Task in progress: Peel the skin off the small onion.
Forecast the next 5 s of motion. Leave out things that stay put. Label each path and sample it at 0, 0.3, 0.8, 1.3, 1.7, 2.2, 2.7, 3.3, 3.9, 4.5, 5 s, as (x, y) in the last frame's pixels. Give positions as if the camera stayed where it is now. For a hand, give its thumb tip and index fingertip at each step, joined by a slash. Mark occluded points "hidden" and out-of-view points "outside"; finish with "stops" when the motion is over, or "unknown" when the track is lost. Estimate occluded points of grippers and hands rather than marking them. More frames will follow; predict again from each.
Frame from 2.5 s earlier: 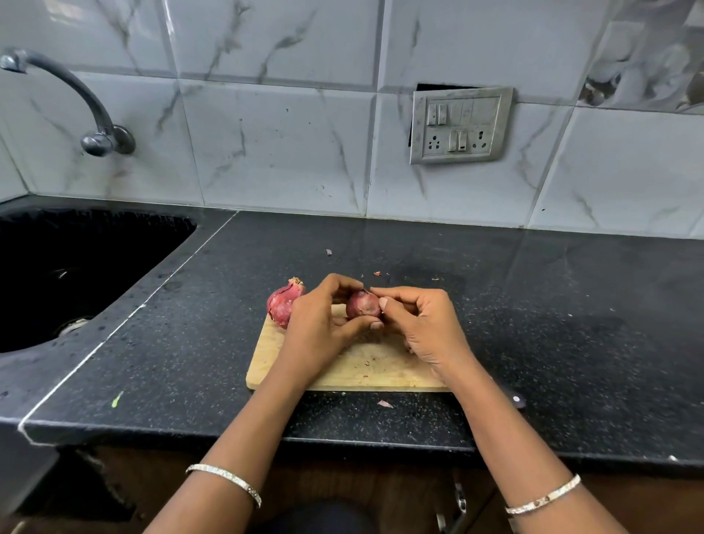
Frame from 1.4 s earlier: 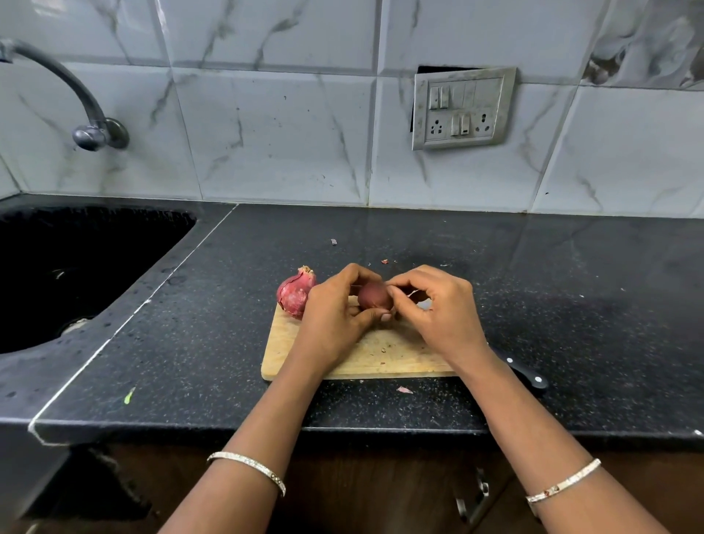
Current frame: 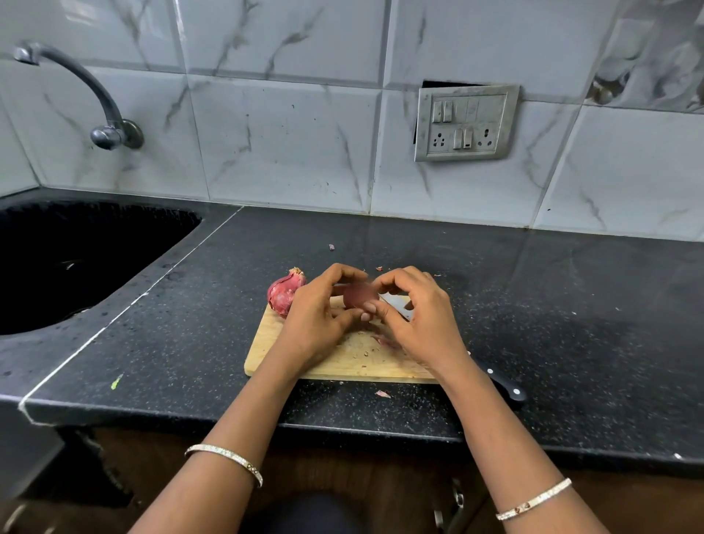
small red onion: (360, 296) (361, 298) (367, 303) (365, 296) (362, 292) (361, 293) (359, 301) (360, 300) (370, 306) (364, 302) (360, 298)
right hand: (370, 301)/(371, 289) (376, 299)/(376, 298) (385, 296)/(379, 295) (390, 291)/(387, 291) (403, 287)/(399, 289) (393, 301)/(388, 292) (379, 293)/(374, 290) (382, 295)/(385, 297) (387, 286)/(386, 289) (405, 277)/(405, 284) (374, 290)/(377, 283)

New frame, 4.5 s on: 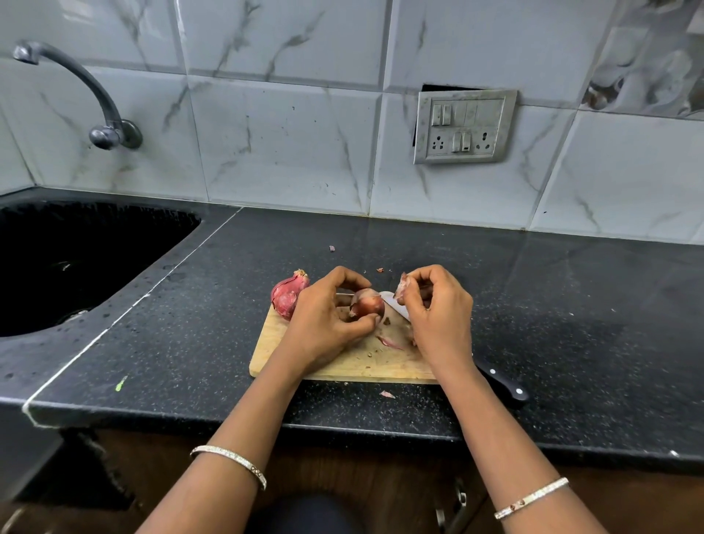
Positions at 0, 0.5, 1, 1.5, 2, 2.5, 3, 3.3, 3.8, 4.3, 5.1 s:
small red onion: (367, 304) (364, 299) (367, 302) (371, 304) (376, 304) (368, 297) (375, 297) (374, 301) (383, 296) (387, 292) (398, 284)
left hand: (374, 319)/(364, 288) (366, 316)/(373, 273) (367, 319)/(370, 281) (377, 322)/(371, 284) (379, 322)/(374, 278) (379, 311)/(362, 281) (378, 309)/(370, 279) (366, 308)/(368, 291) (374, 321)/(367, 303) (367, 314)/(368, 307) (383, 309)/(374, 282)
right hand: (408, 279)/(407, 286) (378, 292)/(381, 285) (385, 293)/(379, 290) (391, 290)/(392, 288) (405, 283)/(403, 285) (386, 306)/(379, 277) (384, 288)/(379, 279) (385, 290)/(378, 278) (396, 279)/(385, 277) (382, 286)/(390, 281) (400, 268)/(399, 271)

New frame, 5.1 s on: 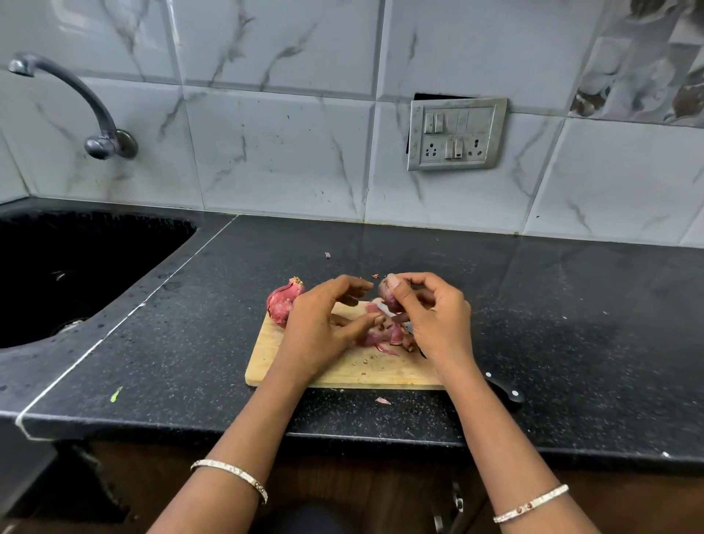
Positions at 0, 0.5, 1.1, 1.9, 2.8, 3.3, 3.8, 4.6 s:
small red onion: (393, 291) (397, 295) (384, 298) (385, 298) (359, 299) (355, 298) (366, 292) (357, 299)
left hand: (378, 316)/(369, 289) (371, 312)/(368, 312) (386, 313)/(367, 294) (356, 305)/(369, 262) (371, 317)/(360, 282) (370, 317)/(354, 285) (370, 309)/(360, 271) (365, 315)/(366, 278)
right hand: (394, 274)/(393, 278) (397, 269)/(397, 293) (388, 271)/(384, 299) (389, 271)/(385, 290) (377, 307)/(378, 304) (371, 301)/(373, 292) (379, 300)/(383, 279) (378, 302)/(375, 290)

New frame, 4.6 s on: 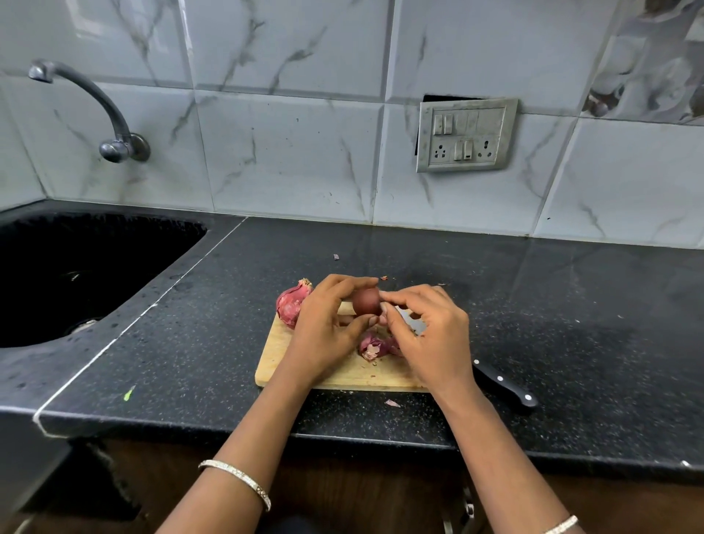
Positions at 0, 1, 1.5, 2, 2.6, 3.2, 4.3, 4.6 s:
small red onion: (366, 301) (374, 306) (370, 303) (371, 308) (373, 309) (365, 306) (371, 316) (369, 319)
left hand: (374, 317)/(375, 279) (372, 321)/(377, 285) (370, 323)/(373, 282) (376, 327)/(373, 289) (379, 326)/(373, 292) (374, 320)/(371, 287) (387, 328)/(369, 304) (380, 332)/(372, 308)
right hand: (387, 304)/(385, 292) (409, 298)/(406, 298) (392, 307)/(390, 292) (389, 305)/(389, 296) (398, 305)/(397, 304) (384, 311)/(383, 305) (391, 307)/(387, 311) (385, 310)/(382, 309)

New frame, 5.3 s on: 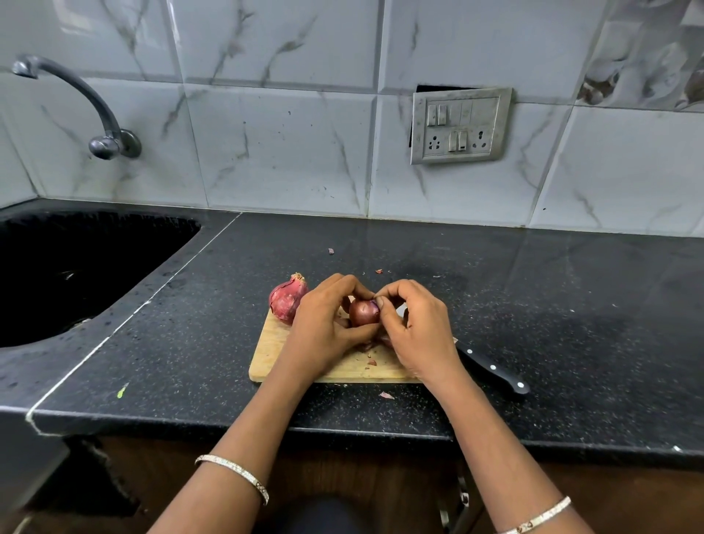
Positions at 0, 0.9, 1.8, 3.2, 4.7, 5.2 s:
left hand: (380, 325)/(368, 302) (375, 317)/(365, 281) (370, 324)/(367, 289) (375, 323)/(362, 288) (370, 318)/(350, 293) (376, 318)/(356, 291)
right hand: (382, 300)/(378, 301) (379, 292)/(380, 287) (382, 302)/(375, 287) (382, 307)/(377, 288) (381, 302)/(377, 305) (382, 304)/(382, 308)

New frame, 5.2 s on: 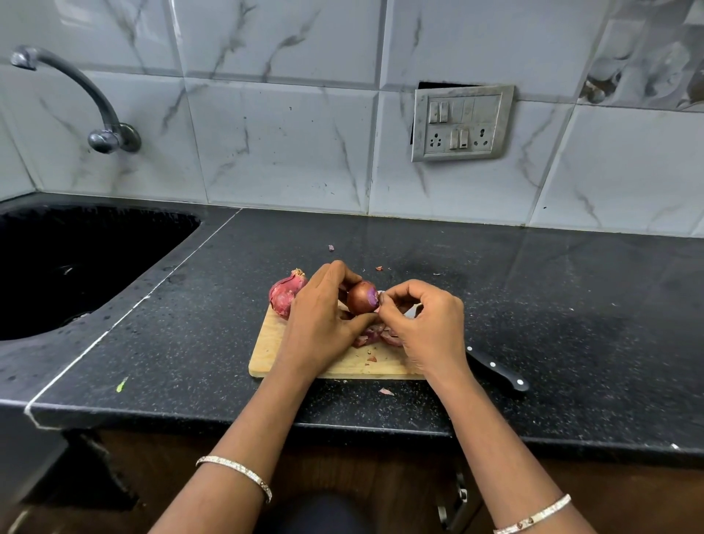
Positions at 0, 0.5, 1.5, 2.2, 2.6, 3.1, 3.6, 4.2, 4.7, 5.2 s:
left hand: (376, 314)/(356, 287) (376, 313)/(361, 278) (370, 309)/(362, 277) (369, 307)/(364, 276) (371, 312)/(364, 280) (371, 309)/(364, 278) (370, 305)/(364, 277) (368, 300)/(367, 268) (365, 307)/(370, 273) (373, 297)/(368, 273)
right hand: (383, 301)/(382, 304) (390, 294)/(391, 301) (381, 296)/(382, 283) (378, 293)/(380, 281) (388, 300)/(383, 284) (381, 297)/(383, 283) (385, 296)/(383, 281) (373, 299)/(378, 289) (383, 298)/(383, 297) (388, 299)/(382, 298)

